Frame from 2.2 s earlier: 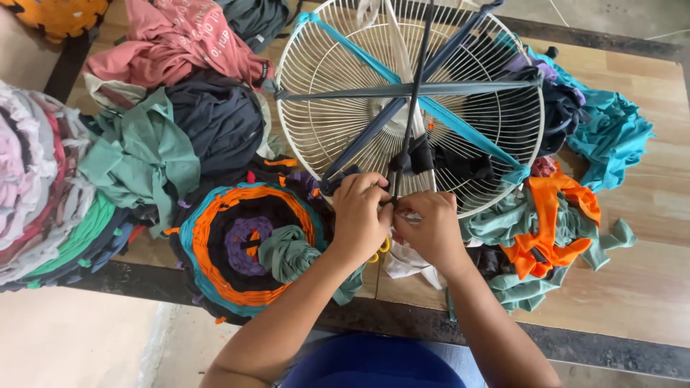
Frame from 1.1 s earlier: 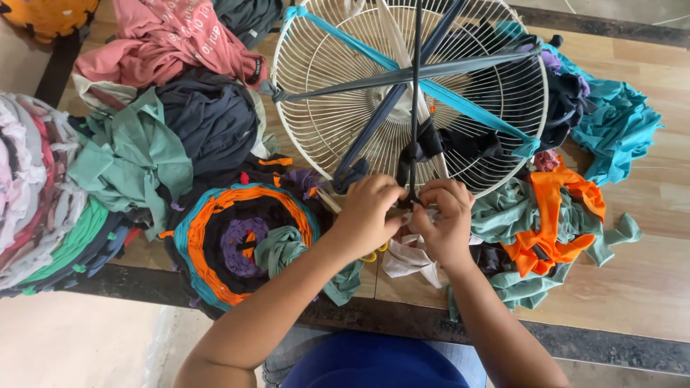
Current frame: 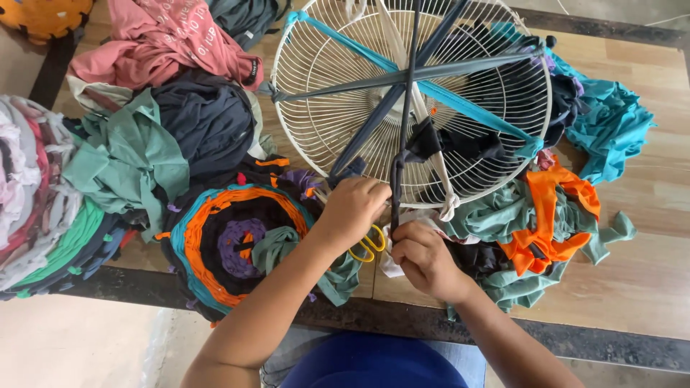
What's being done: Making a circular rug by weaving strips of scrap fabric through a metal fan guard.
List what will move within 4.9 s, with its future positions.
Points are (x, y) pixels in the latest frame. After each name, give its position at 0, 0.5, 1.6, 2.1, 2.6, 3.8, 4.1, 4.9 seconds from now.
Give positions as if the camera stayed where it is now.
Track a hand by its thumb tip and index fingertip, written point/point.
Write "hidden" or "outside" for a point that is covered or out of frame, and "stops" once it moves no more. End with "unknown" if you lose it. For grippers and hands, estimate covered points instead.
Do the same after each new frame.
yellow-handled scissors: (364, 240) (362, 230) (388, 244) (442, 192) (429, 178) (421, 180) (427, 179) (514, 147)
black fabric strip: (416, 149) (409, 153) (405, 142) (411, 136) (416, 133) (418, 134) (419, 133) (413, 140)
left hand: (385, 200)/(382, 198) (406, 176)/(387, 165) (390, 155)/(391, 160) (405, 144)/(391, 153) (407, 136)/(407, 143) (413, 138)/(403, 150) (415, 139)/(407, 150) (384, 128)/(383, 139)
right hand: (398, 259)/(396, 258) (361, 263)/(360, 239) (403, 265)/(400, 230) (464, 211)/(446, 177) (446, 195)/(423, 168) (442, 198)/(417, 170) (445, 192)/(423, 174) (505, 173)/(506, 144)

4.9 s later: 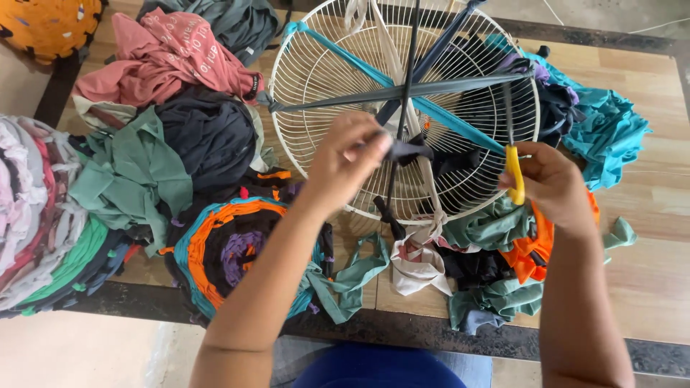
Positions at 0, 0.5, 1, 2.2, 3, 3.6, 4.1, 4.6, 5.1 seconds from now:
white wire fan guard: (404, 106) (408, 109) (409, 121) stops
yellow-handled scissors: (512, 157) (504, 172) (453, 159) stops
black fabric strip: (413, 151) (413, 188) (455, 200) (423, 179) (441, 175) (440, 174) (436, 177) (438, 176) (434, 181)
left hand: (384, 140)/(383, 150) (384, 226)/(381, 205) (446, 252)/(447, 242) (343, 207)/(341, 196) (327, 218)/(321, 215) (334, 219)/(328, 213) (333, 219)/(326, 216) (331, 224)/(325, 226) (326, 231)/(318, 227)
right hand: (505, 181)/(504, 153) (504, 189)/(507, 183) (500, 179)/(501, 174) (461, 145)/(461, 141) (350, 197)/(341, 191) (350, 201)/(344, 197) (341, 210)/(334, 203) (347, 218)/(332, 205) (341, 216)/(334, 208)

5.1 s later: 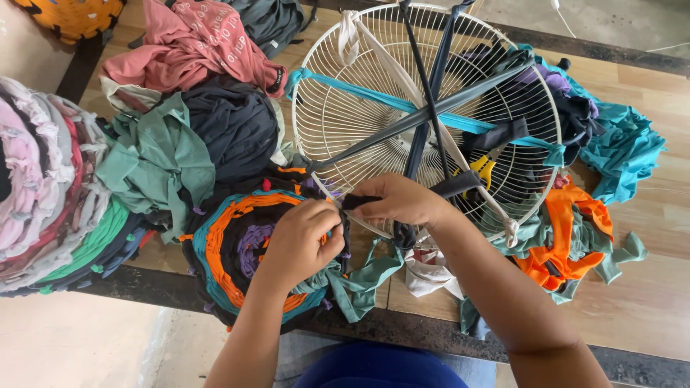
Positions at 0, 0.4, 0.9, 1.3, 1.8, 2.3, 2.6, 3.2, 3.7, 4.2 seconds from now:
left hand: (342, 230)/(335, 225) (349, 205)/(345, 202) (344, 213)/(336, 206) (348, 217)/(345, 204) (345, 207)/(344, 196) (342, 207)/(339, 199) (343, 204)/(341, 192) (343, 213)/(340, 190) (340, 211)/(336, 202) (343, 210)/(342, 190)
right hand: (356, 215)/(348, 207) (352, 219)/(342, 211) (349, 213)/(361, 211) (356, 205)/(362, 207) (355, 208)/(358, 200) (356, 209)/(353, 195) (359, 206)/(349, 198) (346, 205)/(341, 204) (352, 208)/(351, 208) (358, 209)/(356, 196)

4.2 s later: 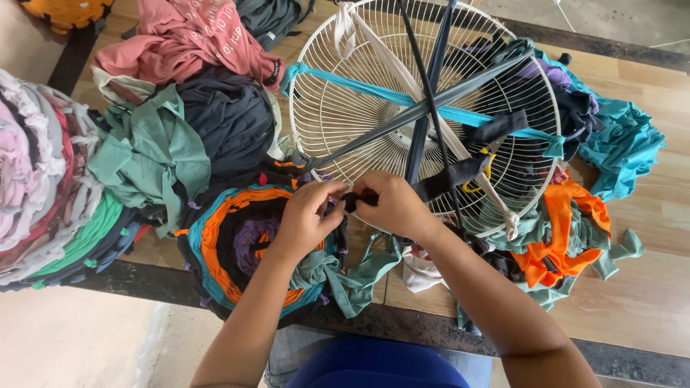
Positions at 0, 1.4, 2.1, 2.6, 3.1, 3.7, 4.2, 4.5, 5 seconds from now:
white wire fan guard: (425, 116) (426, 117) (426, 117) (426, 119) (418, 125) (418, 120) (426, 119) (412, 104) (412, 107)
black fabric strip: (454, 175) (452, 177) (453, 177) (464, 171) (413, 165) (487, 118) (465, 170) (426, 152) (414, 143)
left hand: (344, 206)/(343, 187) (339, 203)/(338, 192) (343, 207)/(330, 207) (330, 225)/(323, 216) (301, 190)/(293, 193) (340, 220)/(354, 209) (396, 230)/(407, 231) (312, 188)/(322, 188) (409, 195)/(401, 175)
right hand: (359, 206)/(357, 192) (355, 211)/(352, 195) (353, 204)/(343, 190) (378, 183)/(376, 177) (403, 174)/(398, 163) (550, 136)/(544, 132) (490, 206)/(494, 196) (449, 250)/(456, 245) (397, 271)/(401, 262)

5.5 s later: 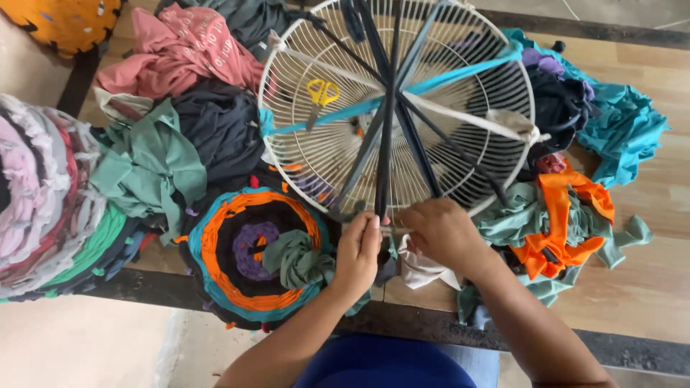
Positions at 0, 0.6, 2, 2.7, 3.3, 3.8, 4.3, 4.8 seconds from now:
white wire fan guard: (397, 103) (389, 104) (389, 106) (388, 104) (387, 104) (383, 101) (380, 102) (386, 102)
black fabric strip: (386, 140) (388, 144) (378, 146) (377, 146) (380, 145) (377, 145) (380, 144) (372, 147)
left hand: (377, 223)/(388, 227) (376, 240)/(389, 248) (385, 237)/(386, 243) (383, 232)/(376, 247) (379, 216)/(372, 250) (378, 215)/(373, 247) (378, 213)/(382, 238) (356, 234)/(367, 239)
right hand: (411, 238)/(397, 216) (406, 231)/(393, 216) (417, 239)/(413, 223) (416, 227)/(416, 212) (391, 231)/(414, 218) (397, 234)/(402, 214) (400, 232)/(407, 215) (416, 226)/(418, 215)

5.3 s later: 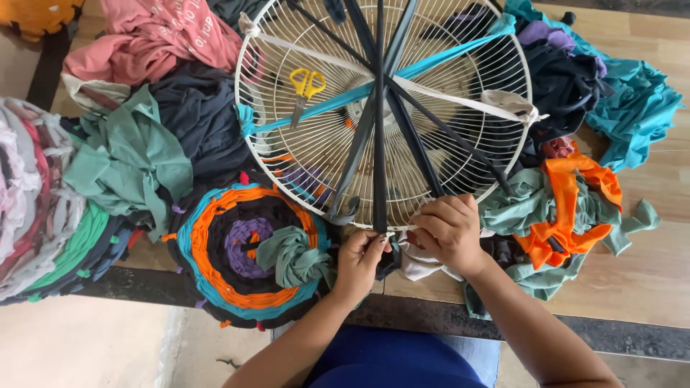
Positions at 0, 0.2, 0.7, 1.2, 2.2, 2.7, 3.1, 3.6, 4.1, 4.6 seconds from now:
black fabric strip: (379, 142) (381, 143) (376, 141) (388, 144) (381, 146) (397, 175) (400, 183) (428, 191) (416, 160) (379, 150)
left hand: (383, 239)/(385, 240) (387, 240)/(389, 242) (368, 243)/(370, 245) (382, 232)/(380, 232) (378, 230)/(385, 227) (316, 227)/(320, 203) (389, 211)/(394, 189) (408, 184)/(396, 185) (406, 208)/(390, 202) (396, 200)/(389, 200)
right hand: (415, 230)/(416, 219) (415, 229)/(417, 218) (410, 225)/(406, 212) (400, 229)/(396, 215) (384, 214)/(385, 207) (416, 224)/(408, 217) (430, 151)/(420, 147) (455, 167)/(426, 170) (411, 113)/(395, 113) (375, 99)/(351, 68)

